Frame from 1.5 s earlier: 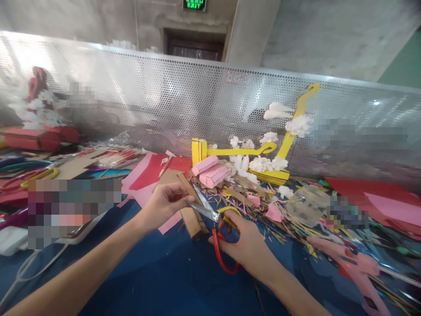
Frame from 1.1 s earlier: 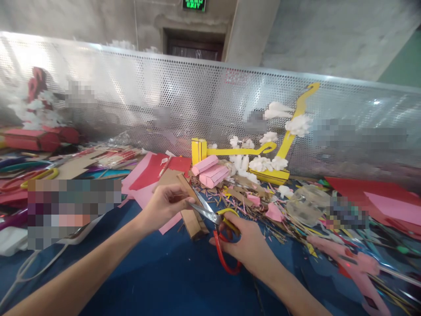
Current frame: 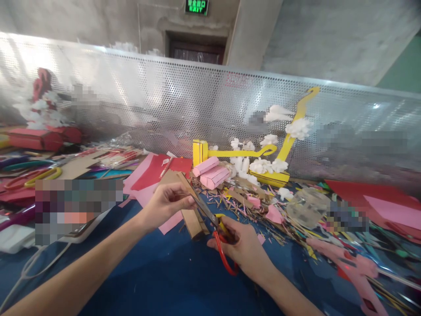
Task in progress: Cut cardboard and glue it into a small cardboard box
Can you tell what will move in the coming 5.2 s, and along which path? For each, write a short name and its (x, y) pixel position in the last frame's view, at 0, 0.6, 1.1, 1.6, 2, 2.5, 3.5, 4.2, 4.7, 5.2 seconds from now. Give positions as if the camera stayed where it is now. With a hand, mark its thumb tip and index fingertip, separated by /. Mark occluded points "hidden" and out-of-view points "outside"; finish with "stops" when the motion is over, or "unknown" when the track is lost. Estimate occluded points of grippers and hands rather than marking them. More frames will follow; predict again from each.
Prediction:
red and yellow handled scissors: (218, 229) (216, 226) (216, 229) (215, 231) (216, 229) (241, 214) (230, 220) (221, 225) stops
narrow cardboard strip: (191, 193) (192, 194) (192, 195) (193, 195) (195, 196) (196, 196) (195, 191) (194, 202) (192, 209) (191, 209)
left hand: (197, 202)/(197, 199) (199, 205)/(197, 203) (198, 206)/(198, 206) (198, 207)/(199, 206) (199, 205)/(199, 205) (199, 201)/(193, 204) (196, 195)/(193, 202) (197, 203)/(200, 210) (200, 210)/(204, 216) (199, 210)/(204, 216)
right hand: (206, 243)/(221, 239) (209, 239)/(217, 226) (207, 245)/(221, 240) (205, 245)/(220, 241) (204, 243)/(214, 235) (238, 207)/(230, 216) (216, 224)/(220, 219) (212, 237)/(223, 225) (213, 237)/(223, 226) (211, 239)/(225, 231)

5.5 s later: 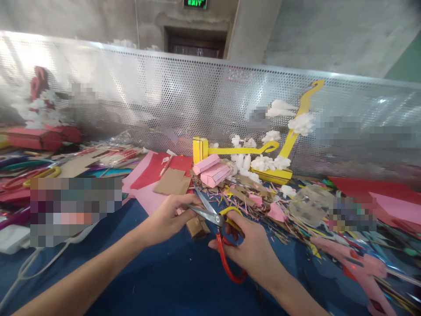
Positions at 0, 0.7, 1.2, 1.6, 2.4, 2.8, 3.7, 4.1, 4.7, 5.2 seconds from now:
red and yellow handled scissors: (221, 226) (221, 226) (242, 212) (244, 210) (234, 217) (234, 217) (237, 223) (255, 221) stops
narrow cardboard strip: (191, 208) (191, 203) (193, 196) (186, 201) (193, 199) (193, 195) (188, 187) (227, 209) (250, 193) (231, 202)
small open cardboard box: (197, 226) (197, 226) (197, 226) (197, 226) (197, 226) (197, 226) (197, 226) (197, 226) (209, 214) (208, 209)
left hand: (199, 209)/(203, 216) (200, 209)/(204, 216) (199, 197)/(202, 205) (191, 191)/(200, 191) (196, 192)/(191, 195) (191, 185)/(188, 191) (189, 189)/(189, 188) (209, 236)/(208, 192) (202, 248)/(206, 181) (209, 240)/(208, 184)
right hand: (210, 240)/(224, 233) (209, 241)/(223, 235) (234, 209)/(230, 216) (250, 199)/(232, 213) (224, 215)/(222, 218) (221, 215)/(222, 219) (234, 213)/(235, 209) (240, 199)/(239, 198) (267, 193)/(272, 195) (234, 206)/(236, 209)

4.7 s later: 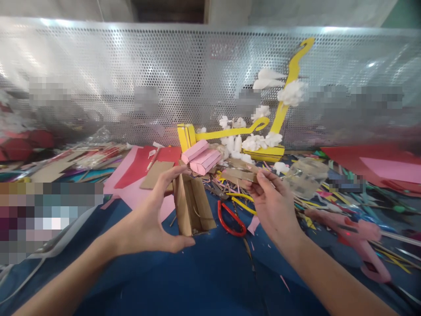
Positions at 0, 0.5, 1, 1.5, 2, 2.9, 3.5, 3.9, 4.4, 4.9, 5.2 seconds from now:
narrow cardboard strip: (239, 176) (219, 188) (208, 199) (208, 199) (209, 199) (210, 200) (208, 201) (209, 201) (224, 196) (208, 213) (206, 217)
small open cardboard box: (193, 205) (193, 199) (196, 208) (196, 209) (197, 209) (194, 204) (193, 204) (191, 202) (189, 197) (192, 210) (193, 213)
left hand: (190, 241)/(187, 169) (198, 232)/(191, 173) (199, 242)/(197, 177) (201, 243)/(196, 176) (203, 243)/(198, 178) (196, 213)/(188, 170) (196, 213)/(190, 174) (195, 209)/(188, 173) (190, 196)/(185, 172) (198, 207)/(193, 179) (204, 214)/(192, 185)
right hand: (256, 172)/(262, 174) (222, 192)/(226, 194) (208, 202)/(221, 217) (210, 201)/(214, 209) (210, 201)/(213, 211) (211, 203)/(212, 211) (208, 204)/(209, 199) (208, 205)/(210, 204) (226, 193)/(218, 191) (208, 205)/(213, 207) (206, 207)/(211, 216)

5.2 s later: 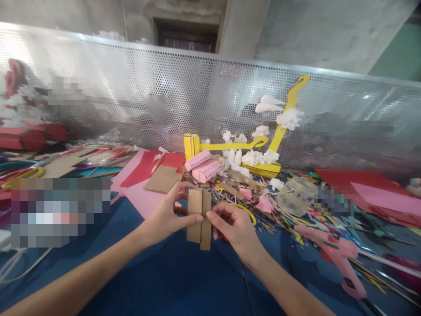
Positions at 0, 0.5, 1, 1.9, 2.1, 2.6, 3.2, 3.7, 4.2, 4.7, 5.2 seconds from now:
narrow cardboard strip: (206, 220) (206, 221) (217, 211) (209, 204) (208, 205) (187, 195) (213, 197) (205, 201) (206, 199) (198, 204) (199, 203)
small open cardboard box: (195, 215) (195, 216) (189, 212) (192, 220) (192, 220) (192, 220) (192, 217) (193, 204) (195, 207) (195, 217) (195, 215)
left hand: (204, 218)/(195, 190) (204, 217)/(193, 193) (184, 199)/(184, 192) (179, 189)/(181, 186) (199, 214)/(201, 202) (183, 185)/(180, 190) (193, 236)/(193, 187) (199, 231)/(193, 177) (201, 236)/(193, 180) (190, 200)/(191, 197) (190, 196)/(189, 196)
right hand: (206, 211)/(210, 220) (206, 212)/(209, 221) (218, 201)/(216, 197) (218, 200)/(218, 207) (215, 203)/(215, 210) (220, 202)/(216, 200) (217, 203)/(217, 196) (210, 211)/(208, 208) (210, 209)/(210, 213) (213, 209)/(209, 213) (213, 205)/(212, 209)

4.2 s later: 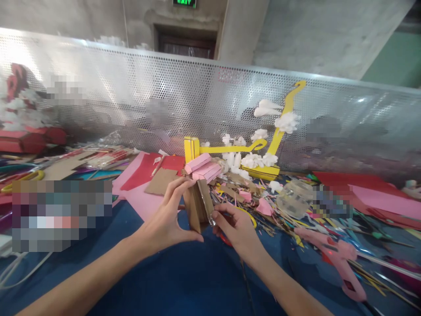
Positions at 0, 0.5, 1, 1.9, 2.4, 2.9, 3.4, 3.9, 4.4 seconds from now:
red and yellow handled scissors: (241, 213) (241, 213) (241, 213) (241, 213) (241, 213) (226, 219) (236, 200) (224, 209) (223, 206)
narrow cardboard strip: (207, 202) (199, 208) (200, 206) (202, 206) (202, 203) (192, 187) (185, 178) (191, 187) (190, 186)
small open cardboard box: (196, 210) (196, 220) (196, 219) (198, 219) (196, 217) (189, 202) (184, 192) (186, 203) (189, 203)
left hand: (203, 239)/(194, 183) (192, 203)/(192, 200) (192, 199)/(190, 199) (192, 201)/(191, 206) (190, 197)/(186, 205) (180, 188)/(178, 194) (174, 181)/(171, 191) (179, 186)/(173, 198) (182, 189)/(173, 199)
right hand: (211, 212)/(211, 216) (214, 212)/(210, 216) (214, 208)/(213, 212) (218, 206)/(215, 210) (228, 198)/(222, 202) (227, 224)/(230, 213) (226, 207)/(232, 198) (218, 222)/(221, 209) (216, 213)/(220, 208)

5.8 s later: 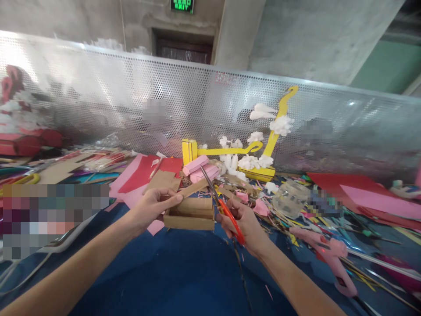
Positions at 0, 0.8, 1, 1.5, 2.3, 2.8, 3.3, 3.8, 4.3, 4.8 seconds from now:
red and yellow handled scissors: (223, 205) (229, 237) stops
narrow cardboard strip: (192, 189) (202, 209) (202, 214) (202, 209) (203, 210) (203, 210) (202, 204) (199, 208) (200, 209) (197, 211)
small open cardboard box: (189, 215) (198, 227) (198, 227) (199, 222) (201, 225) (203, 224) (200, 215) stops
left hand: (186, 196)/(177, 205) (193, 210)/(190, 213) (195, 210)/(193, 209) (193, 205)/(189, 204) (193, 206)/(194, 209) (196, 209)/(199, 207) (196, 216)/(191, 193) (198, 216)/(195, 210) (199, 216)/(198, 210) (198, 218)/(197, 216)
right hand: (214, 217)/(227, 216) (219, 207)/(214, 202) (214, 212)/(213, 212) (217, 208)/(213, 207) (218, 205)/(217, 212) (214, 212)/(214, 212) (219, 205)/(216, 208) (216, 210)/(213, 210) (217, 211)/(211, 212) (217, 213)/(212, 214)

